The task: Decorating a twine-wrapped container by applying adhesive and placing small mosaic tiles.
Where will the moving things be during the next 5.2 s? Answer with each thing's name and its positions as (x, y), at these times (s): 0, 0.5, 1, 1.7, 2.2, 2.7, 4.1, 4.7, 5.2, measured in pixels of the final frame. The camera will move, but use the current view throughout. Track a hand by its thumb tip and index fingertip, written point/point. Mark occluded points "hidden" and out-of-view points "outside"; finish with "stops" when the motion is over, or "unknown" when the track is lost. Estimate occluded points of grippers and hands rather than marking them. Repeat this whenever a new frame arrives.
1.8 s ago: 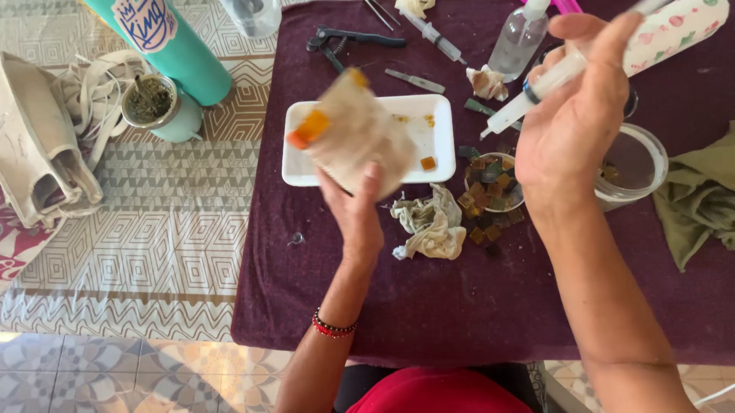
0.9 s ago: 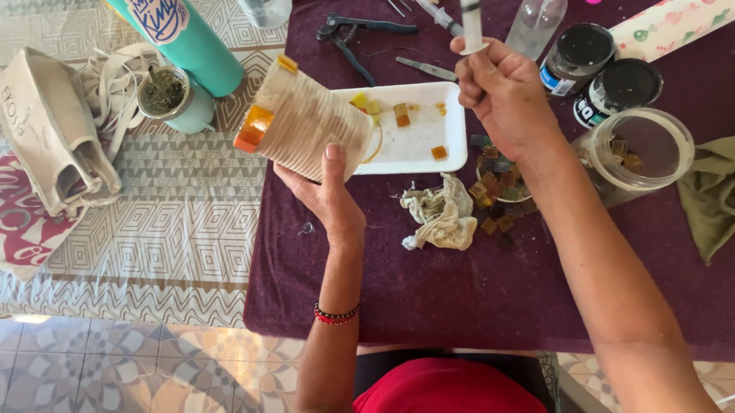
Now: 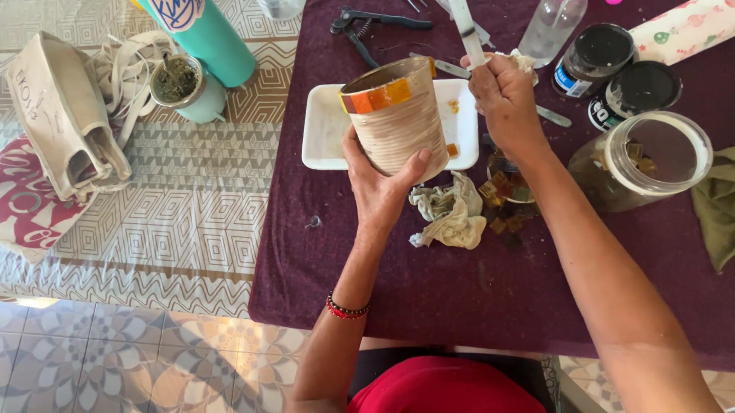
twine-wrapped container with tiled rim: (395, 119) (395, 117) (396, 116) (394, 116) (428, 127) (432, 129) (440, 134) (387, 120) (410, 123)
slim glue syringe: (465, 25) (462, 26) (467, 24) (461, 105) (483, 109) stops
left hand: (424, 155)/(365, 119) (433, 159)/(360, 115) (435, 159)/(360, 116) (432, 161)/(359, 117) (456, 174)/(383, 117) (458, 178)/(387, 121) (462, 183)/(401, 124) (434, 164)/(350, 122) (443, 170)/(380, 126)
right hand: (475, 67)/(460, 65) (476, 69)/(460, 79) (485, 63)/(487, 99) (461, 113)/(459, 100) (500, 103)/(479, 18) (498, 89)/(475, 19) (522, 79)/outside (448, 234)/(447, 207) (452, 222)/(450, 227)

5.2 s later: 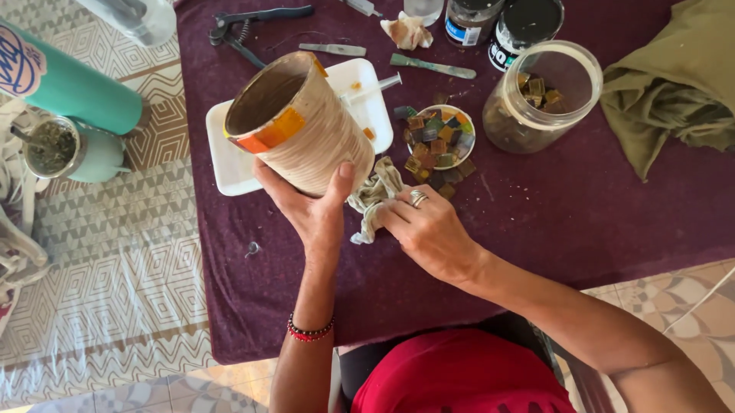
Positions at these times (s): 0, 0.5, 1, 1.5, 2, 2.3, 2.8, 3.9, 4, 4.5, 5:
twine-wrapped container with tiled rim: (301, 126) (273, 129) (280, 127) (309, 127) (291, 127) (277, 128) (243, 136) (257, 110) (268, 111) (294, 114) (315, 117)
crumpled off-white rag: (374, 197) (362, 195) (348, 209) (361, 214) (357, 203) (367, 193) (348, 201) (377, 208) stops
amber mosaic tile: hidden hidden hidden hidden hidden hidden hidden hidden hidden (405, 100) (397, 86)
left hand: (352, 165)/(273, 138) (325, 160)/(236, 144) (331, 163)/(243, 142) (355, 166)/(273, 134) (346, 170)/(258, 139) (334, 163)/(245, 140) (294, 168)/(203, 164) (310, 144)/(228, 121) (323, 145)/(240, 121) (348, 152)/(268, 120) (344, 152)/(289, 119)
right hand: (380, 213)/(380, 217) (355, 214)/(358, 208) (349, 219)/(362, 213) (366, 217)/(360, 216) (358, 213)/(360, 217) (343, 210)/(353, 212) (342, 211)/(351, 213) (424, 116)/(413, 103) (419, 126)/(410, 113) (407, 108)/(414, 72) (405, 87)/(407, 75)

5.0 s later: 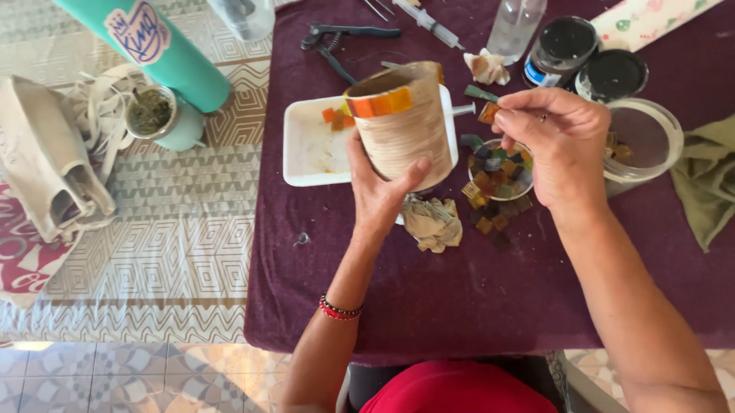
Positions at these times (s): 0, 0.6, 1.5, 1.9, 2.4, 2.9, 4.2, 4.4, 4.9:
twine-wrapped container with tiled rim: (401, 126) (410, 131) (392, 118) (251, 117) (256, 116) (256, 114) (275, 112) (283, 112) (304, 110)
amber mosaic tile: (489, 112) (434, 100) (476, 160) hidden hidden hidden hidden hidden hidden
yellow mosaic tile: hidden hidden hidden hidden (347, 111) (362, 115) (363, 98) (377, 90) (406, 85)
left hand: (424, 162)/(373, 125) (421, 167)/(389, 128) (423, 162)/(340, 117) (308, 132)/(214, 139) (312, 131)/(217, 137) (314, 131)/(220, 136) (330, 132)/(236, 132) (337, 135)/(246, 129) (352, 137)/(264, 124)
right hand: (497, 114)/(501, 103) (440, 98)/(444, 88) (478, 159)/(476, 152) (390, 105)/(373, 108) (351, 113)/(338, 105) (371, 107)/(368, 111) (366, 100)/(364, 77) (380, 94)/(375, 72) (410, 89)/(405, 60)

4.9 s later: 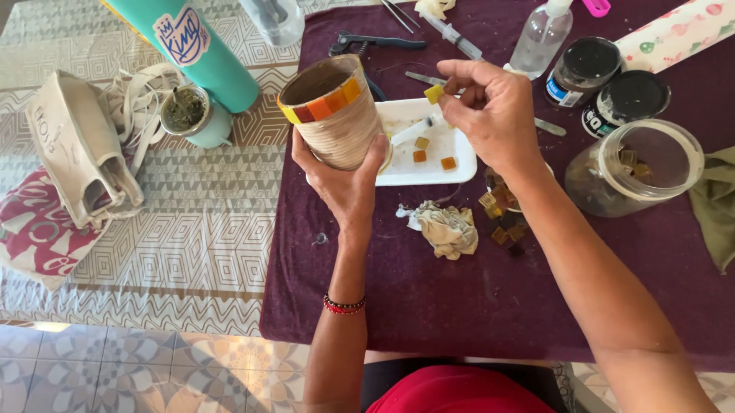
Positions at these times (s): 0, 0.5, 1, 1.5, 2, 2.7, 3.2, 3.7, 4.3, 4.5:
twine-wrapped container with tiled rim: (334, 112) (349, 120) (346, 135) stops
yellow mosaic tile: (434, 93) (450, 92) (455, 119) (454, 135) (453, 144) (451, 138) (454, 143) (459, 158) (449, 232) (448, 231)
clear spray bottle: (541, 40) (541, 40) (541, 40) (541, 40) (541, 40) (541, 40) hidden hidden (533, 279) (530, 280)
left hand: (379, 140)/(296, 125) (389, 151)/(292, 134) (386, 173)/(286, 165) (455, 140)/(463, 148) (446, 148)/(450, 144) (449, 150)/(445, 132) (455, 156)/(450, 136) (461, 169)/(454, 152) (448, 241)/(443, 224) (448, 241)/(442, 223)
right hand: (438, 97)/(435, 69) (448, 99)/(447, 92) (457, 127)/(461, 106) (456, 128)/(460, 124) (458, 122)/(451, 141) (463, 126)/(468, 109) unknown

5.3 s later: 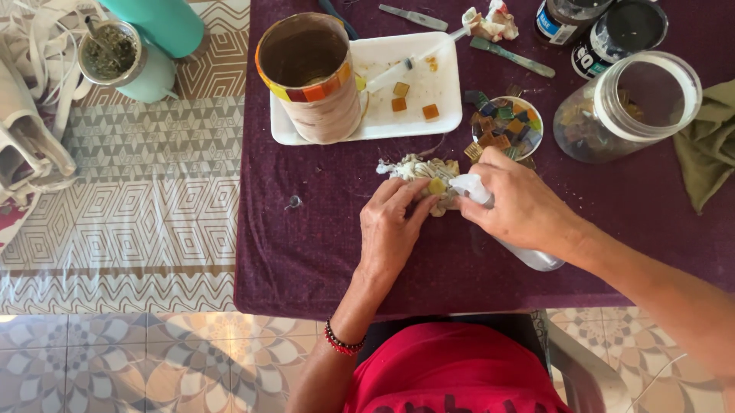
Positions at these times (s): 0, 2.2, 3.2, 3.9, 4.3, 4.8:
clear spray bottle: (517, 233) outside hidden hidden hidden hidden
right hand: (455, 203)/(473, 199) outside (428, 184)/(426, 182) (430, 184)/(428, 182) (432, 186)/(436, 186) (433, 180)/(427, 178)

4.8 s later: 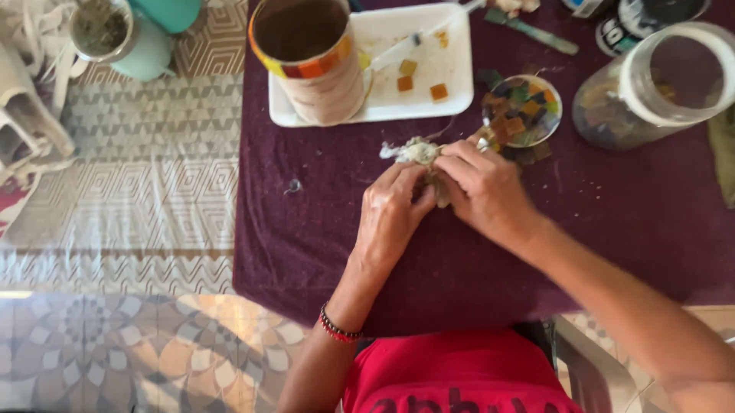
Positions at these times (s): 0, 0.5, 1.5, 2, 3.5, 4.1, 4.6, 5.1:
crumpled off-white rag: (423, 158) (445, 160) (421, 168) (420, 164) (433, 174) (431, 181) (433, 166) (429, 164)
yellow mosaic tile: hidden (431, 169) hidden hidden (417, 162) (408, 162) (418, 163) hidden
left hand: (433, 184)/(429, 168) (434, 179)/(424, 161) (421, 183)/(417, 171) (428, 181)/(423, 170) (415, 172)/(408, 159) (405, 167)/(400, 166) (412, 172)/(405, 164) (428, 184)/(422, 161)
right hand: (436, 167)/(430, 165) (479, 144)/(476, 135) (422, 169)/(423, 160) (435, 159)/(440, 158) (445, 150)/(433, 143) (426, 167)/(423, 155) (440, 157)/(432, 147) (425, 171)/(426, 160)

